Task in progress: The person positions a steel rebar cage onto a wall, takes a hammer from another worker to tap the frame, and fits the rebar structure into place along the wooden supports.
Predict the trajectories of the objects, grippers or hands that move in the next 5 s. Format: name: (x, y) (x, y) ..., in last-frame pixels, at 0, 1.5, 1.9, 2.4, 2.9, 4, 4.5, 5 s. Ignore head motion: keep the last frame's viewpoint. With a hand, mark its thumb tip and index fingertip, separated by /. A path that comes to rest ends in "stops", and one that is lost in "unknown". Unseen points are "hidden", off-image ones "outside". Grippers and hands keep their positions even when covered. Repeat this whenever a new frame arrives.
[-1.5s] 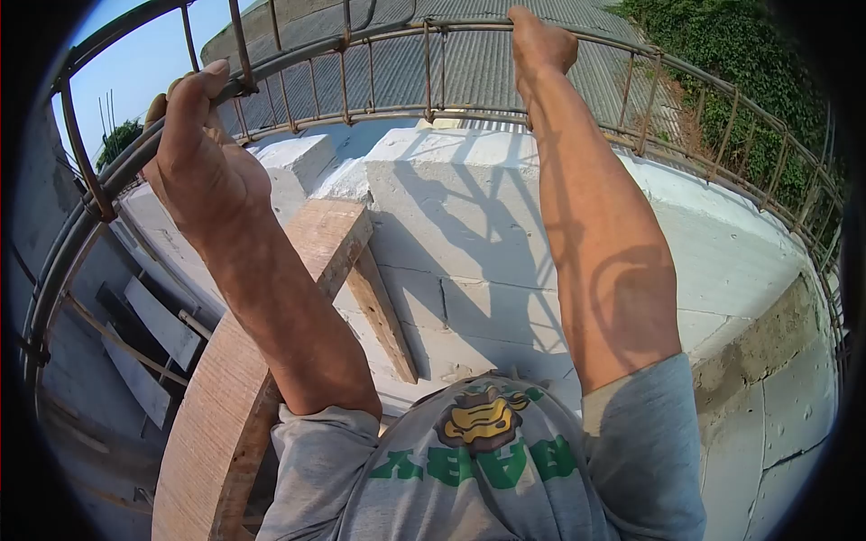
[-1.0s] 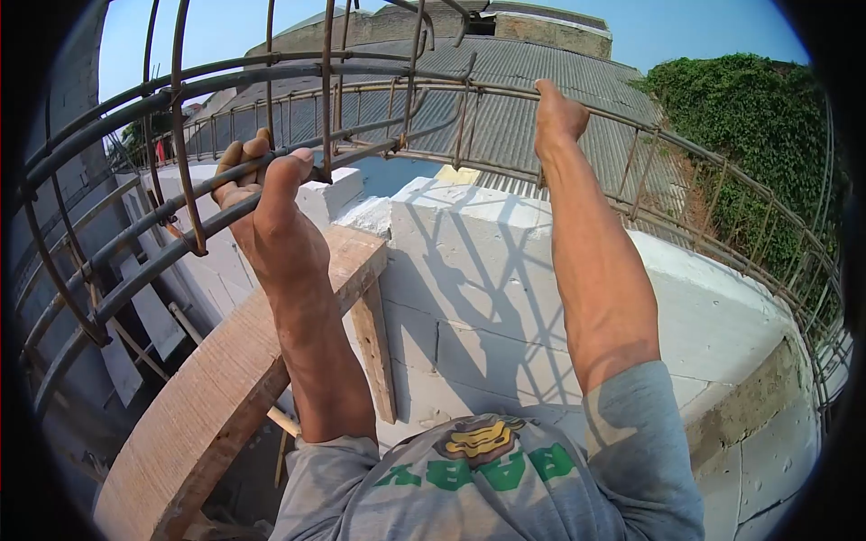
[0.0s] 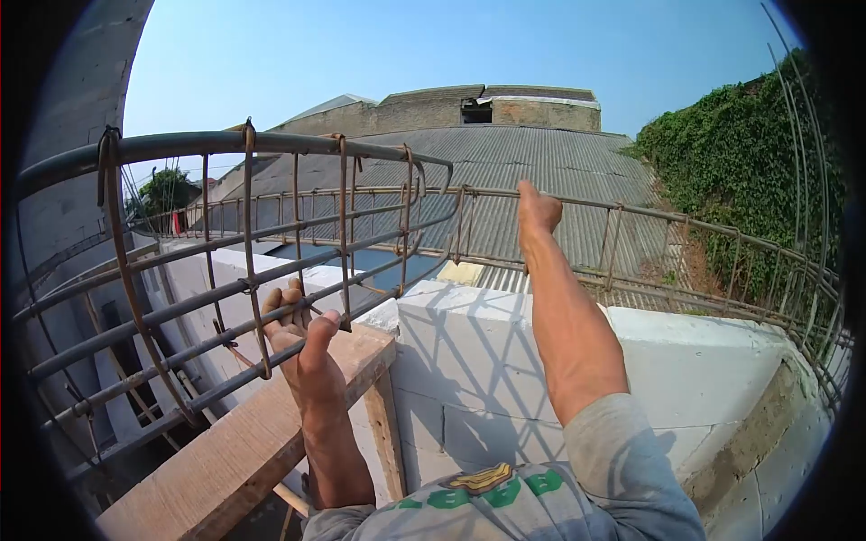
steel rebar cage with hooked ends: (203, 264) (235, 272) (231, 280) (223, 278) (292, 230) (219, 249) (197, 268) (211, 275)
left hand: (322, 315)/(277, 287) (326, 318)/(279, 285) (331, 323)/(282, 294) (330, 318)/(290, 294) (474, 172)/(434, 146) (246, 353)/(263, 336) (227, 372)/(253, 350) (235, 299)/(252, 261)
right hand: (524, 173)/(524, 192) (520, 199)/(523, 216) (520, 202)/(519, 218) (516, 196)/(515, 219) (511, 201)/(511, 234) (390, 198)/(385, 198) (339, 204)/(348, 217) (327, 219)/(336, 240)

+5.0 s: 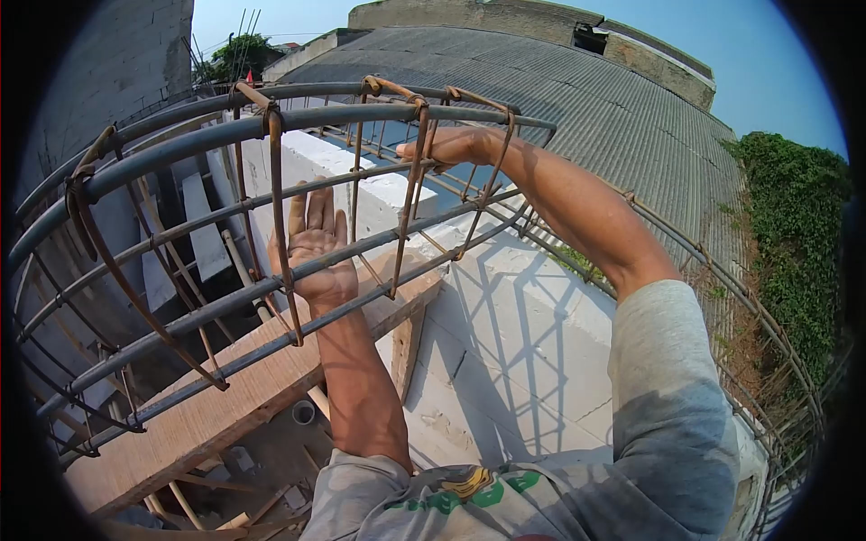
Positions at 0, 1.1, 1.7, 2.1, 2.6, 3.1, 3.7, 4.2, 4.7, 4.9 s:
steel rebar cage with hooked ends: (244, 230) (250, 238) (261, 230) (257, 230) (240, 238) (285, 281) (243, 249) (253, 234) (254, 202) (248, 200)
left hand: (276, 230)/(302, 185) (264, 209)/(292, 178) (267, 220)/(293, 208) (261, 233)/(301, 248) (262, 258)/(297, 241) (378, 395)/(405, 359) (534, 132)/(513, 128) (530, 139)/(523, 135) (528, 110)/(517, 104) (534, 109)/(524, 92)
right hand: (397, 146)/(405, 165) (401, 134)/(411, 161) (462, 153)/(463, 153) (588, 94)/(586, 91) (477, 55)/(483, 51) (477, 71)/(469, 72) (591, 189)/(588, 181) (598, 201)/(604, 185) (584, 167)/(587, 165) (582, 166)/(584, 160)

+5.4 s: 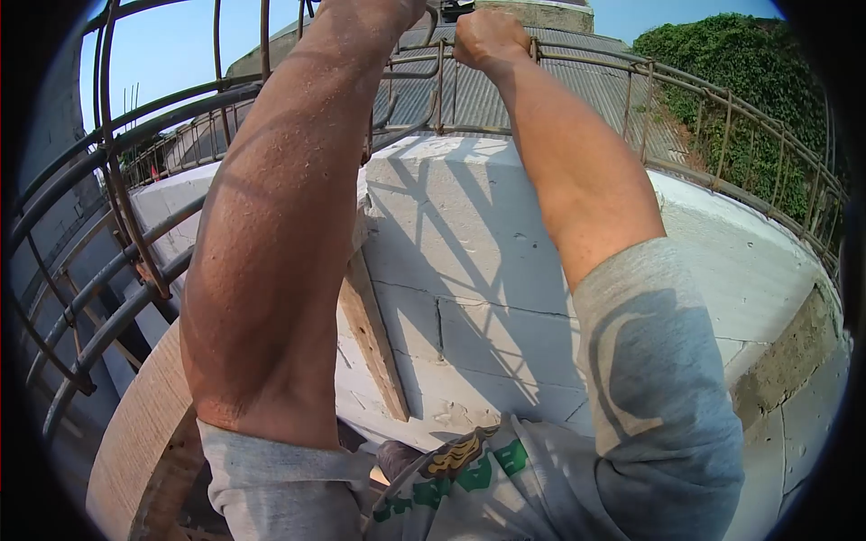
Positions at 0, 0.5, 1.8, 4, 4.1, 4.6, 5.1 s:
steel rebar cage with hooked ends: (135, 176) (155, 173) (88, 257) (86, 294) stops
left hand: outside (359, 4)/outside (316, 33)/(294, 32) unknown

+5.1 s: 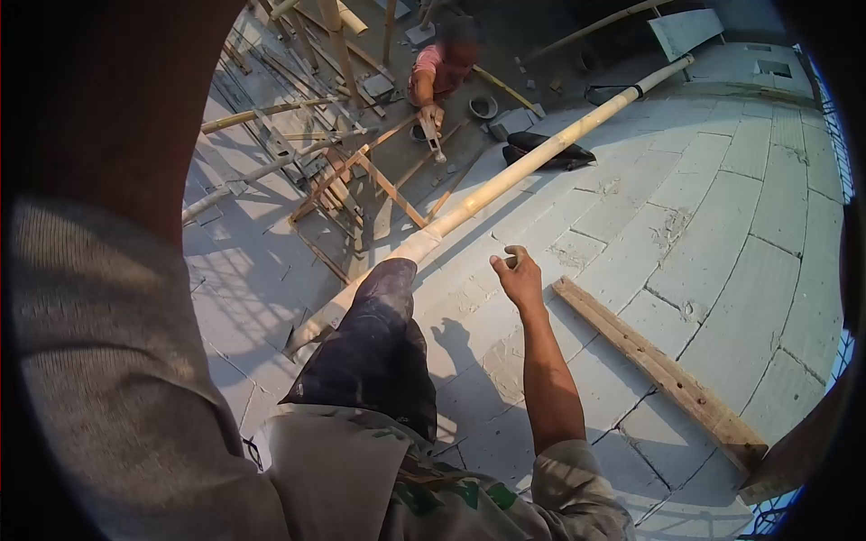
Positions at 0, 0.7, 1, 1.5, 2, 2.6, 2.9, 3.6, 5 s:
claw hammer with wooden handle: (433, 138) (563, 188) hidden hidden hidden hidden hidden hidden hidden
right hand: (496, 270)/(513, 260) (470, 187)/(465, 182) (580, 344)/(567, 305) (600, 516)/(577, 500) outside outside unknown

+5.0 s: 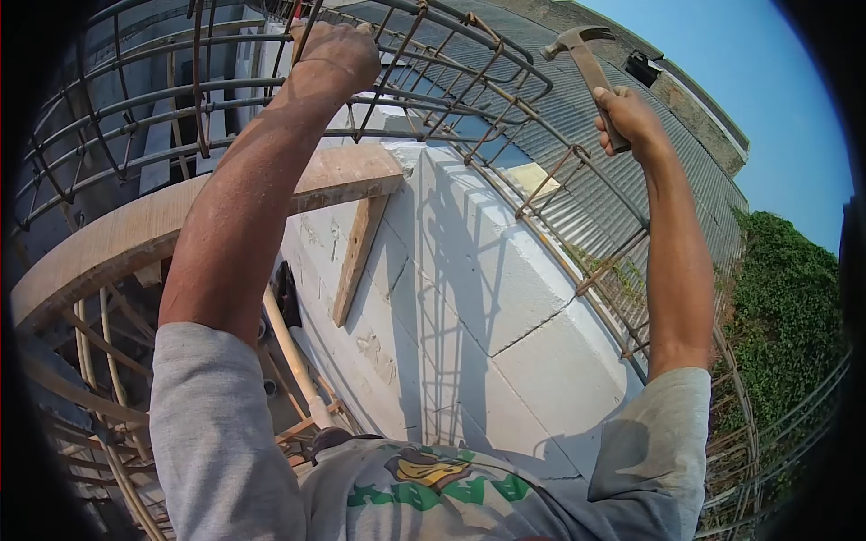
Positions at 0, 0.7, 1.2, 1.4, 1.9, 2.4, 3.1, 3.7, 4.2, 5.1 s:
steel rebar cage with hooked ends: (203, 74) (178, 78) (125, 111) (125, 113) (194, 90) (187, 75) (275, 63) (284, 65) stops
claw hammer with wooden handle: (594, 78) (489, 228) (225, 183) (196, 195) (211, 193) stops
left hand: (356, 55)/(360, 47) (365, 54)/(348, 56) (371, 62)/(366, 47) (384, 59)/(363, 46) (384, 58)/(359, 57) (370, 143)/(379, 106) (335, 71)/(376, 66) (417, 60)/(436, 74) (425, 68)/(431, 81) (416, 71)/(425, 86)
right hand: (599, 88)/(603, 103) (495, 287)/(507, 274) (308, 225)/(313, 187) (256, 195)/(256, 167) (506, 125)/(517, 109) (538, 130)/(541, 125) (529, 128)/(533, 129) (533, 128)/(536, 128) (535, 123)/(541, 127) (548, 118)/(548, 122)

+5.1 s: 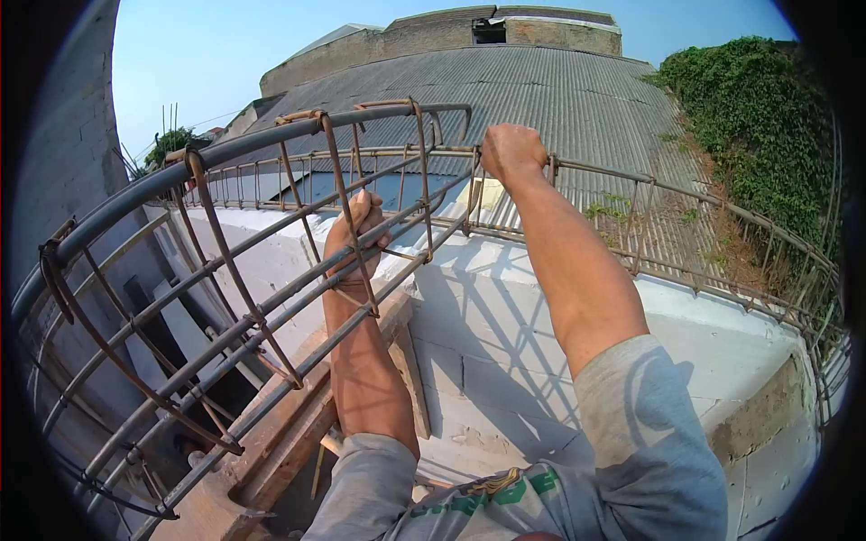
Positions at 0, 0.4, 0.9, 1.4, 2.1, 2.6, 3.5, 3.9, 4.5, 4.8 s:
steel rebar cage with hooked ends: (230, 277) (238, 281) (240, 270) (245, 255) (229, 282) (209, 276) (219, 253) (239, 269) (244, 276) (266, 261)
left hand: (358, 194)/(376, 203) (357, 189)/(375, 195) (356, 188)/(377, 191) (358, 185)/(376, 187) (463, 286)/(450, 280) (435, 194)/(402, 200) (424, 173)/(441, 187) (421, 191)/(437, 194) (429, 196)/(442, 195) (430, 193)/(443, 196)
right hand: (497, 149)/(499, 152) (499, 150)/(501, 150) (504, 158)/(507, 151) (499, 159)/(500, 155) (507, 173)/(506, 151) (540, 177)/(557, 155) (550, 160)/(550, 155) stops

